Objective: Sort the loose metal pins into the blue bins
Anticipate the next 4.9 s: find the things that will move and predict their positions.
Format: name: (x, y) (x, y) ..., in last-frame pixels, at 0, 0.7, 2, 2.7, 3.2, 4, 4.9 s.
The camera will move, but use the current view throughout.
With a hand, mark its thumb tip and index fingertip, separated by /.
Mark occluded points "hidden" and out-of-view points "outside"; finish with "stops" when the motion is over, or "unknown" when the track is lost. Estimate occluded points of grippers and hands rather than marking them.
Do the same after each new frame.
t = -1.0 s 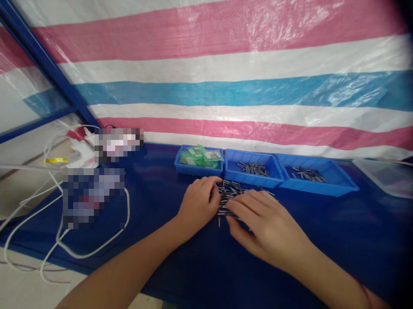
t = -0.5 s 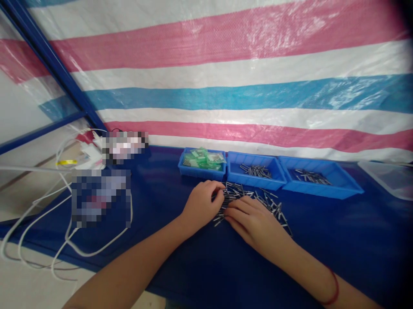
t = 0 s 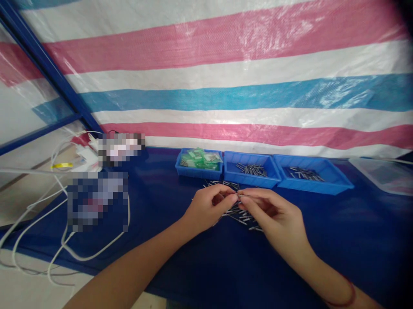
metal pin: hidden hidden hidden (239, 198) (241, 200) (259, 169) hidden
left hand: (236, 199)/(235, 196) (233, 194)/(235, 193) (227, 218)/(222, 213) (237, 202)/(235, 206) (244, 206)/(244, 208) (239, 205)/(234, 198) (221, 215)/(220, 214)
right hand: (244, 201)/(243, 195) (239, 203)/(232, 203) (294, 168)/(309, 153) (244, 202)/(241, 198) (245, 203)/(244, 202) (265, 179)/(258, 182) (284, 174)/(281, 177)

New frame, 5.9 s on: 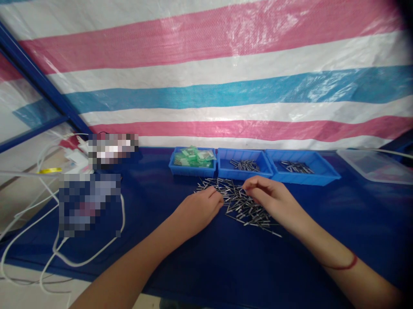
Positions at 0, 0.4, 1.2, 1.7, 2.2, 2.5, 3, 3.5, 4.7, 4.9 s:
metal pin: hidden (230, 197) (226, 197) (318, 148) hidden hidden hidden hidden hidden hidden
left hand: (223, 205)/(221, 208) (231, 202)/(231, 206) (233, 200)/(227, 201) (229, 203)/(230, 200) (227, 209)/(226, 207) (227, 206)/(226, 207) (226, 197)/(225, 196) (227, 196)/(226, 197) (225, 203)/(226, 201) (230, 216)/(232, 204)
right hand: (246, 190)/(242, 192) (233, 201)/(231, 200) (238, 200)/(232, 199) (310, 153)/(307, 158) (287, 163)/(285, 167) (259, 179)/(255, 183) (225, 210)/(222, 210) (227, 205)/(224, 208) (326, 152)/(322, 160) (308, 156)/(304, 157)

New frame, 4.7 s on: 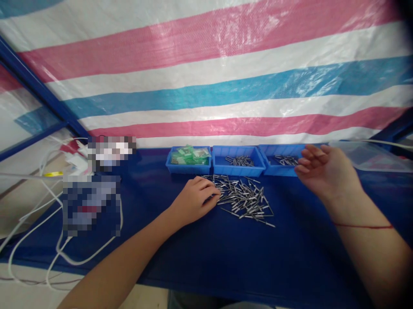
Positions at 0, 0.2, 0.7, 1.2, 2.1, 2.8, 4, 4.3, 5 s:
left hand: (220, 198)/(221, 196) (225, 210)/(227, 199) (222, 206)/(223, 205) (224, 196)/(225, 196) (230, 198)/(227, 197) (225, 194)/(220, 192) (226, 213)/(226, 210) (224, 212)/(223, 203) (225, 200)/(222, 201)
right hand: (314, 144)/(311, 152) (296, 149)/(293, 150) (250, 170)/(248, 175) (228, 195)/(225, 196) (228, 195)/(223, 192) (229, 196)/(222, 199) (263, 164)/(258, 162) (245, 174)/(241, 176) (232, 189)/(228, 191)

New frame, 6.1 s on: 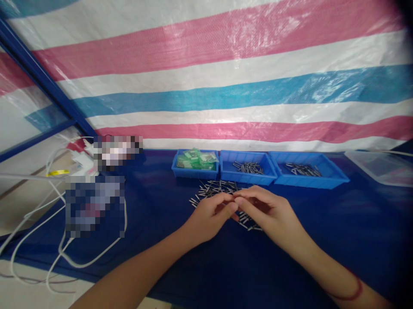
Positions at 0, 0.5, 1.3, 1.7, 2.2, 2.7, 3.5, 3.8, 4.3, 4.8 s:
metal pin: (234, 199) (235, 199) (299, 155) hidden hidden hidden hidden hidden hidden hidden
left hand: (240, 206)/(241, 210) (241, 207)/(238, 204) (236, 214)/(236, 210) (234, 219)/(233, 220) (233, 219)/(229, 216) (232, 220)/(227, 215) (237, 201)/(234, 205) (237, 198)/(230, 191) (243, 203)/(243, 210) (245, 206)/(243, 206)
right hand: (238, 203)/(234, 202) (242, 204)/(234, 199) (287, 164)/(279, 164) (274, 169)/(263, 171) (250, 185)/(247, 191) (242, 193)/(239, 201) (236, 204)/(232, 198) (235, 204)/(232, 206) (244, 199)/(244, 200) (241, 203)/(237, 200)

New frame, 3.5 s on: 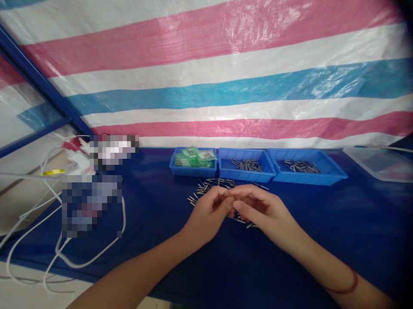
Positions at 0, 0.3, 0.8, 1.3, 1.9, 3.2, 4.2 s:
metal pin: hidden (232, 201) (240, 199) (234, 198) (247, 171) hidden hidden
left hand: (235, 200)/(232, 203) (235, 197)/(227, 189) (241, 202)/(241, 208) (243, 205)/(241, 204) (231, 200)/(229, 188) (225, 200)/(231, 198) (229, 194)/(227, 195)
right hand: (233, 203)/(229, 196) (233, 202)/(230, 205) (242, 197)/(242, 198) (238, 201)/(234, 199) (251, 181)/(246, 186) (235, 203)/(228, 198) (234, 200)/(232, 209)

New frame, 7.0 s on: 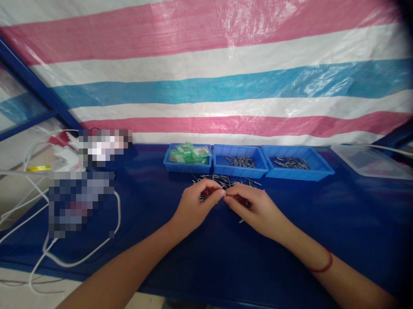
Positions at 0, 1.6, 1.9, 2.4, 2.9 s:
left hand: (222, 192)/(221, 194) (218, 205)/(217, 193) (209, 204)/(211, 189) (213, 198)/(212, 199) (222, 192)/(222, 192)
right hand: (228, 199)/(225, 204) (291, 151)/(284, 161) (260, 167)/(258, 171) (233, 191)/(231, 196) (224, 203)/(219, 206)

